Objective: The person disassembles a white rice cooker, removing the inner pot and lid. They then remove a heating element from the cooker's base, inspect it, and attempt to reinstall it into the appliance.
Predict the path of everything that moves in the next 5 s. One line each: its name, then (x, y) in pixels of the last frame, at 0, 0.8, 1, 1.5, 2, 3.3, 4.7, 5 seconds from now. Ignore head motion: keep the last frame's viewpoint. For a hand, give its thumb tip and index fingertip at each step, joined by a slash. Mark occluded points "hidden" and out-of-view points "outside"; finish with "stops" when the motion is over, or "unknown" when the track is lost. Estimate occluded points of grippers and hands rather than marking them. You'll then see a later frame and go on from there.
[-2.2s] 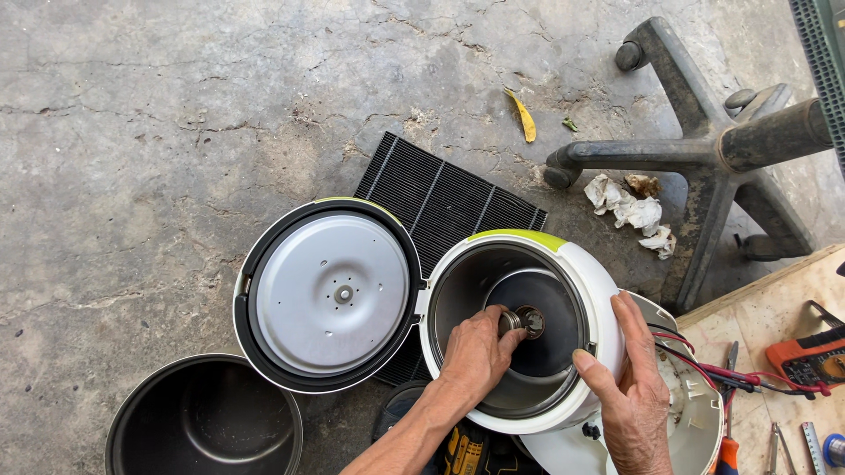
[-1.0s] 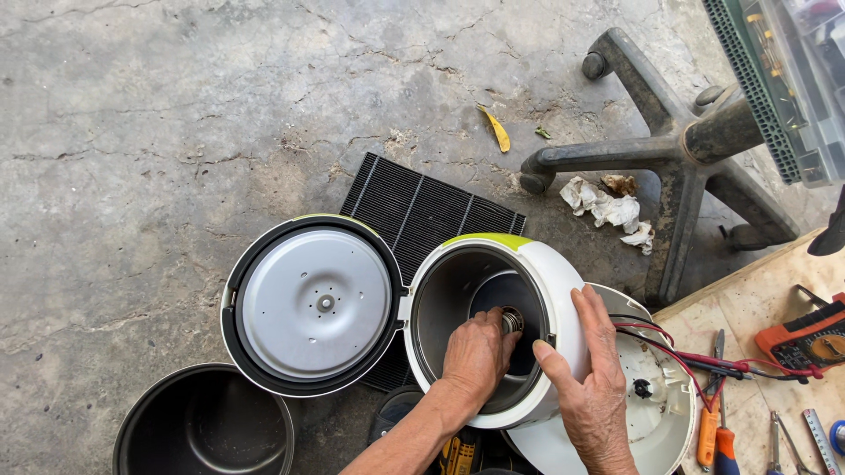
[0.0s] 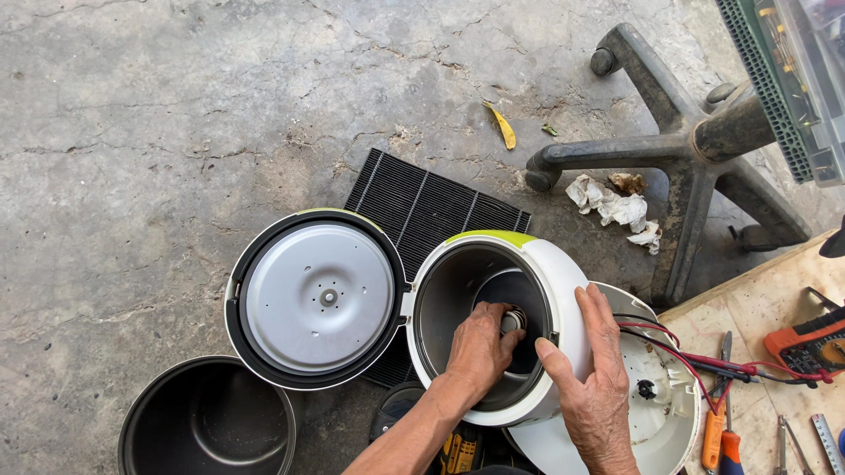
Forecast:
left hand: (520, 332)/(509, 309) (524, 329)/(509, 311) (518, 326)/(508, 309) (521, 325)/(507, 311) (520, 319)/(502, 314) (520, 313)/(502, 311) (520, 320)/(504, 310) (514, 318)/(499, 306)

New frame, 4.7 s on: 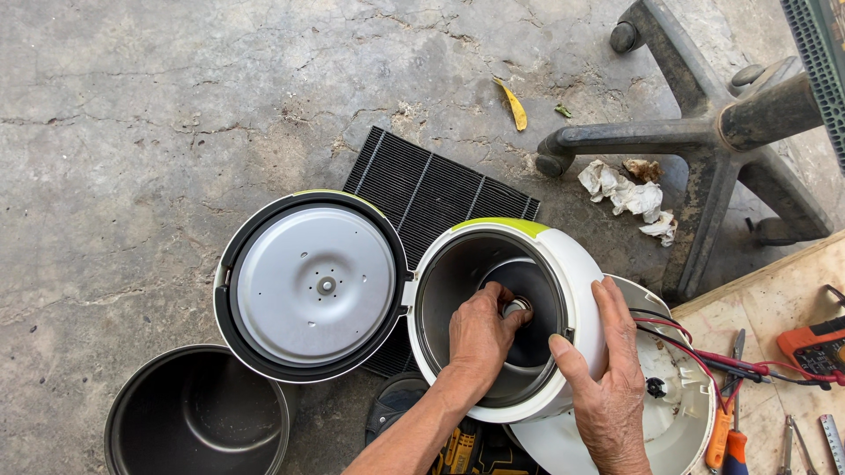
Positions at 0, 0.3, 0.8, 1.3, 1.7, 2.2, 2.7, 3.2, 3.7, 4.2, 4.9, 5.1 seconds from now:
white rice cooker with hinged lid: (507, 319) (506, 318) (500, 315) (489, 314) (495, 310) (495, 310) (495, 310) (495, 310) (495, 310) (495, 310) (495, 310) (506, 313)
small round metal thermostat with spring: (518, 309) (511, 309) (476, 319) (453, 353) (480, 385) (481, 388) (480, 388) (473, 401) (427, 384) (536, 472) (472, 235) (475, 320)
left hand: (526, 313)/(509, 302) (522, 312)/(505, 299) (459, 325)/(460, 303) (422, 372)/(439, 323) (448, 393)/(461, 343) (455, 401)/(473, 346) (457, 396)/(480, 355) (449, 391)/(470, 364) (387, 347)/(420, 342) (488, 424)/(528, 367) (483, 269)/(456, 233) (460, 289)/(475, 308)
right hand: (559, 344)/(597, 287) (557, 343)/(595, 287) (546, 340)/(585, 278) (527, 347)/(561, 277) (502, 434)/(509, 367) (480, 415)/(495, 363) (475, 412)/(491, 370) (465, 434)/(483, 384) (440, 452)/(462, 406) outside (666, 340)/(632, 326) (619, 331)/(574, 323)

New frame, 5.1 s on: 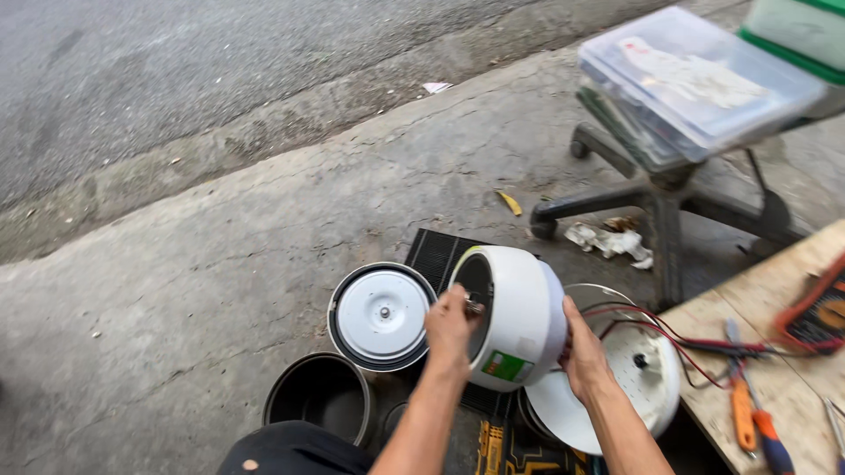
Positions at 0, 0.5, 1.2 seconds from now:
white rice cooker with hinged lid: (507, 318) (504, 316) (523, 301)
small round metal thermostat with spring: (471, 306) (483, 292) (490, 284)
left hand: (458, 287)/(469, 298) (471, 283)/(471, 281) (485, 275)/(492, 268)
right hand: (567, 301)/(551, 313) (548, 291)/(537, 307) (555, 268)/(554, 289)

